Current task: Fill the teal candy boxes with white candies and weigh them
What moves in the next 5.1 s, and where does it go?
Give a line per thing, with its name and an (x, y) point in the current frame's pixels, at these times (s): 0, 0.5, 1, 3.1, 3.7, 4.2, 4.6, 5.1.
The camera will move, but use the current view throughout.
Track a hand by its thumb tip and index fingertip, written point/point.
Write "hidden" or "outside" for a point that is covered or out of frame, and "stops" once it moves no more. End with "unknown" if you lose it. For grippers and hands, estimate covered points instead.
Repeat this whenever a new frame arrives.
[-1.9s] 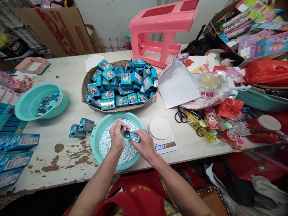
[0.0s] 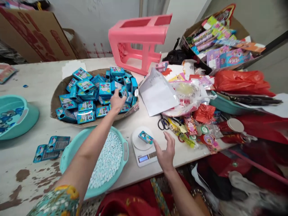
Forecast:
teal candy box: (122, 92) (108, 171) (116, 162) (106, 162) (96, 165) (94, 167) (97, 165) (99, 165)
left hand: (126, 100)/(123, 91) (93, 156)/(90, 149) (102, 147)/(101, 150) (115, 160)/(114, 157) (70, 155)/(75, 157) (69, 151)/(75, 154) (70, 149)/(78, 155) (73, 150)/(81, 153)
right hand: (154, 142)/(162, 133) (104, 180)/(109, 160) (111, 168)/(115, 158) (103, 166)/(106, 155) (94, 167)/(93, 160) (88, 169)/(89, 161) (91, 170)/(92, 161) (93, 168)/(93, 161)

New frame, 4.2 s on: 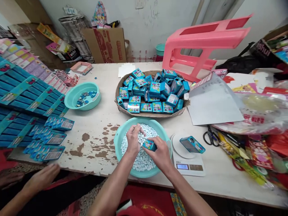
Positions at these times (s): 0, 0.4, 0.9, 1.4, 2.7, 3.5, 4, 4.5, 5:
teal candy box: (192, 145) (192, 145) (192, 145) (192, 145) (197, 142) (199, 143) (124, 119) (103, 126) (103, 126)
teal candy box: (149, 145) (152, 145) (154, 145) (150, 144) (211, 186) (216, 187) (203, 165) (177, 150) (157, 147)
left hand: (139, 124)/(140, 129) (142, 123)/(145, 130) (146, 123)/(148, 129) (148, 123)/(149, 128) (196, 140)/(196, 140) (201, 139)/(197, 138) (126, 124)/(121, 125) (128, 129)/(125, 131) (140, 129)/(139, 135)
right hand: (146, 145)/(147, 139) (149, 147)/(150, 140) (151, 146)/(153, 139) (150, 148)/(152, 140) (221, 193)/(224, 186) (227, 192)/(229, 185) (211, 168)/(213, 162) (179, 154)/(182, 146) (156, 151)/(159, 143)

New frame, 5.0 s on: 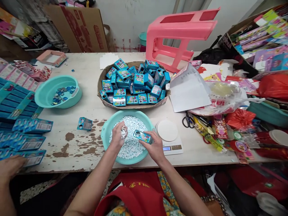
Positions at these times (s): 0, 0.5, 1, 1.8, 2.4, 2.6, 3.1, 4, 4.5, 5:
teal candy box: (143, 137) (135, 137) (139, 133) (172, 129) stops
teal candy box: (119, 101) (119, 101) (119, 101) (137, 105) (145, 156) (149, 149) (136, 138) (139, 136) (139, 135) (147, 135)
left hand: (125, 123)/(125, 128) (121, 118)/(120, 125) (123, 121)/(122, 122) (136, 107)/(138, 101) (145, 132)/(142, 128) (142, 139)/(141, 138) (127, 123)/(127, 125) (131, 119)/(132, 125) (134, 120)/(135, 124) (134, 134)/(130, 131)
right hand: (141, 140)/(143, 133) (133, 140)/(135, 133) (137, 135)/(139, 127) (170, 131)/(184, 122) (144, 164)/(147, 153) (148, 152)/(151, 146) (134, 142)/(136, 135) (137, 139)/(138, 132) (137, 139)/(138, 131) (146, 138)/(149, 131)

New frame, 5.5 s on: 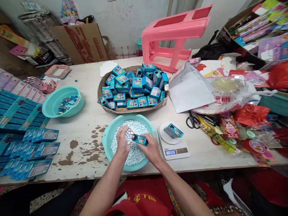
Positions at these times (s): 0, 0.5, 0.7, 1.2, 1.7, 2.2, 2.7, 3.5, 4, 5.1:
teal candy box: (173, 131) (173, 131) (173, 131) (173, 131) (173, 131) (173, 131) (173, 131) (206, 155) (207, 148) (204, 148)
teal candy box: (140, 140) (139, 139) (138, 140) (138, 139) (142, 140) (147, 140) (137, 139) (176, 130) (176, 130) (146, 133)
left hand: (128, 127)/(128, 130) (124, 122)/(125, 124) (125, 122)/(127, 127) (130, 123)/(132, 128) (134, 123)/(134, 126) (131, 129)/(130, 134) (124, 121)/(126, 128) (130, 129)/(131, 130) (133, 126)/(134, 130) (131, 125)/(135, 125)
right hand: (139, 143)/(140, 136) (135, 143)/(137, 136) (134, 143)/(136, 135) (135, 142)/(137, 134) (140, 144)/(143, 135) (144, 143)/(147, 135) (133, 142)/(134, 135) (207, 156)/(213, 153) (207, 147)/(223, 145) (148, 136)/(145, 130)

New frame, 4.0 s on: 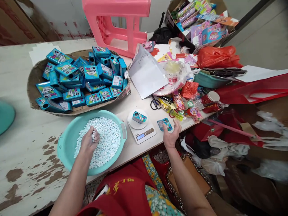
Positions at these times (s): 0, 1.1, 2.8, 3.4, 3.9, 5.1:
teal candy box: (139, 118) (107, 131) (139, 118) (139, 118) (137, 116) (11, 157)
teal candy box: (91, 73) (91, 73) (99, 83) (143, 150) (154, 146) (130, 143)
left hand: (94, 127)/(96, 130) (89, 127)/(93, 126) (102, 82)/(96, 87) (131, 152)/(136, 148) (133, 117)/(133, 116) (113, 142)/(111, 140)
right hand: (163, 125)/(173, 119) (108, 134)/(103, 129) (164, 121)/(165, 117) (159, 158)/(139, 133) (165, 141)/(149, 133) (124, 145)/(127, 137)

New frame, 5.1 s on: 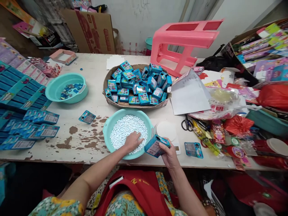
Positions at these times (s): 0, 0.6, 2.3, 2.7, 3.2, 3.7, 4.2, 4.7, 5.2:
teal candy box: (157, 146) (139, 136) (158, 133) (143, 130) (134, 131) (136, 130) (138, 132) (144, 130) (138, 131)
left hand: (142, 138)/(140, 136) (130, 118)/(129, 123) (146, 141)/(145, 138) (134, 129)/(132, 131) (124, 115)/(125, 119) (128, 115)/(128, 120) (134, 116)/(133, 119) (129, 129)/(125, 128) (128, 119)/(127, 123)
right hand: (160, 143)/(161, 138) (135, 138)/(136, 132) (152, 135)/(157, 127) (141, 132)/(144, 127) (132, 133)/(133, 128) (133, 134)/(135, 128) (135, 133)/(136, 128) (141, 132)/(144, 126) (137, 134)/(138, 128)

